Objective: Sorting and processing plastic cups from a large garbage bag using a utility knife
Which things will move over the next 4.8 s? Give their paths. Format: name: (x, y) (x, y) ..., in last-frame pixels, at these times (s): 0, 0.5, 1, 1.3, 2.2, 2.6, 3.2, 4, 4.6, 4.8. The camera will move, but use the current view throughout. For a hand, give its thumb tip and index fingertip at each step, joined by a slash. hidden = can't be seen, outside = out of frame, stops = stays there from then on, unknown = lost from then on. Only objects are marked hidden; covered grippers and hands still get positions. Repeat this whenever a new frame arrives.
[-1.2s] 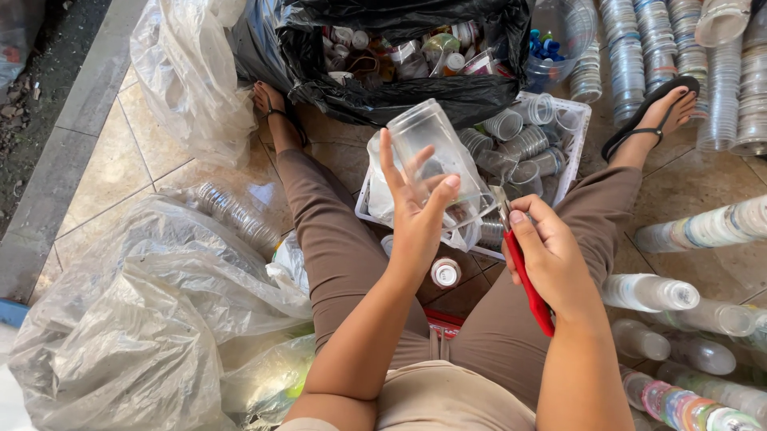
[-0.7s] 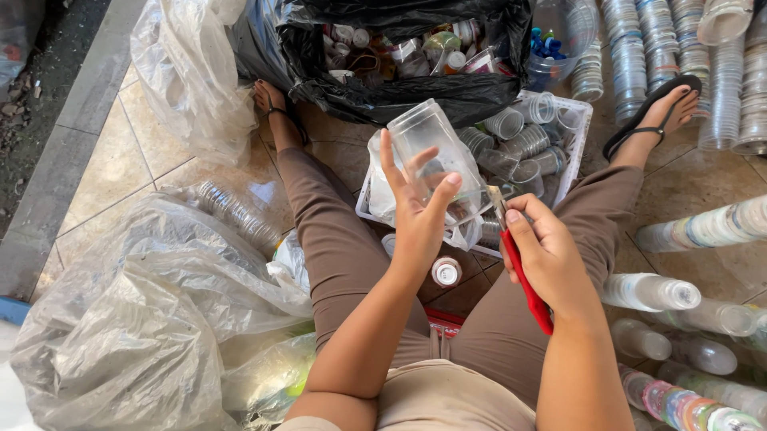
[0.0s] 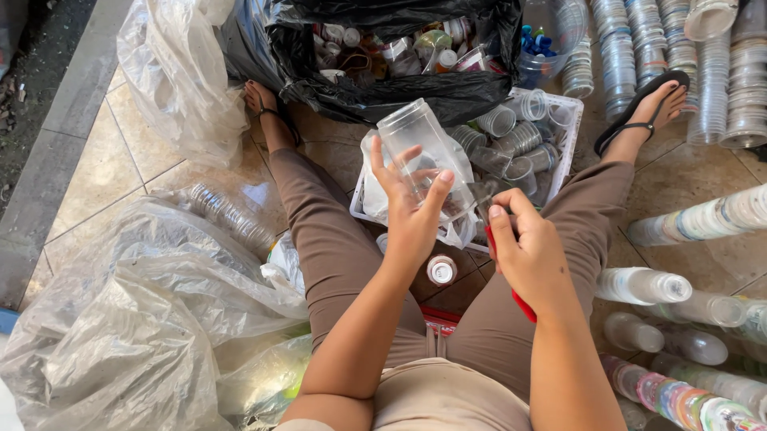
clear plastic cup: (428, 160) (422, 157) (430, 164) (416, 164) (417, 165) (418, 165) (407, 166) (416, 162) (396, 162) (404, 164)
red utility knife: (503, 260) (501, 258) (508, 257) (506, 262) (503, 258) (498, 256) (492, 254) (500, 245) (509, 248) (507, 251)
left hand: (447, 171)/(371, 139) (439, 166)/(367, 145) (443, 180)/(383, 145) (437, 178)/(390, 146) (441, 174)/(381, 153) (445, 172)/(379, 149) (434, 166)/(365, 153) (427, 173)/(376, 153) (424, 166)/(355, 151) (436, 172)/(357, 146)
right hand: (500, 213)/(487, 219) (496, 213)/(486, 216) (503, 213)/(485, 222) (499, 217)/(480, 226) (495, 218)/(480, 226) (492, 215)/(479, 220) (481, 214)/(472, 219) (504, 202)/(488, 209) (481, 208)/(490, 231) (479, 212)/(485, 236)

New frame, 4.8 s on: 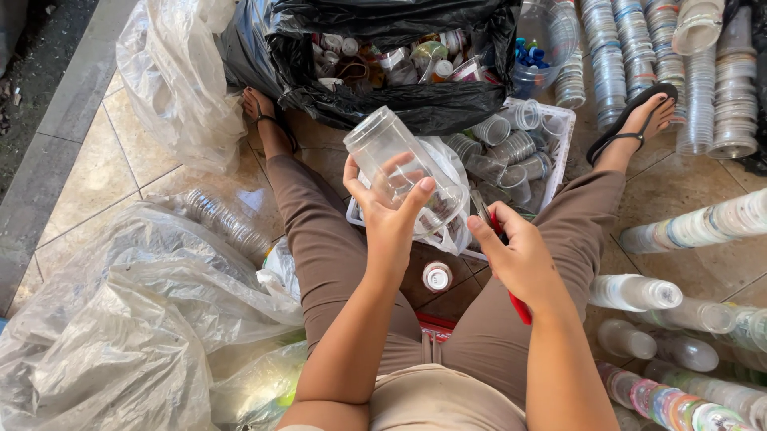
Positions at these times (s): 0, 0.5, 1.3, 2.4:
left hand: (433, 180)/(355, 154) (443, 182)/(352, 148) (442, 186)/(357, 149) (429, 186)/(372, 145)

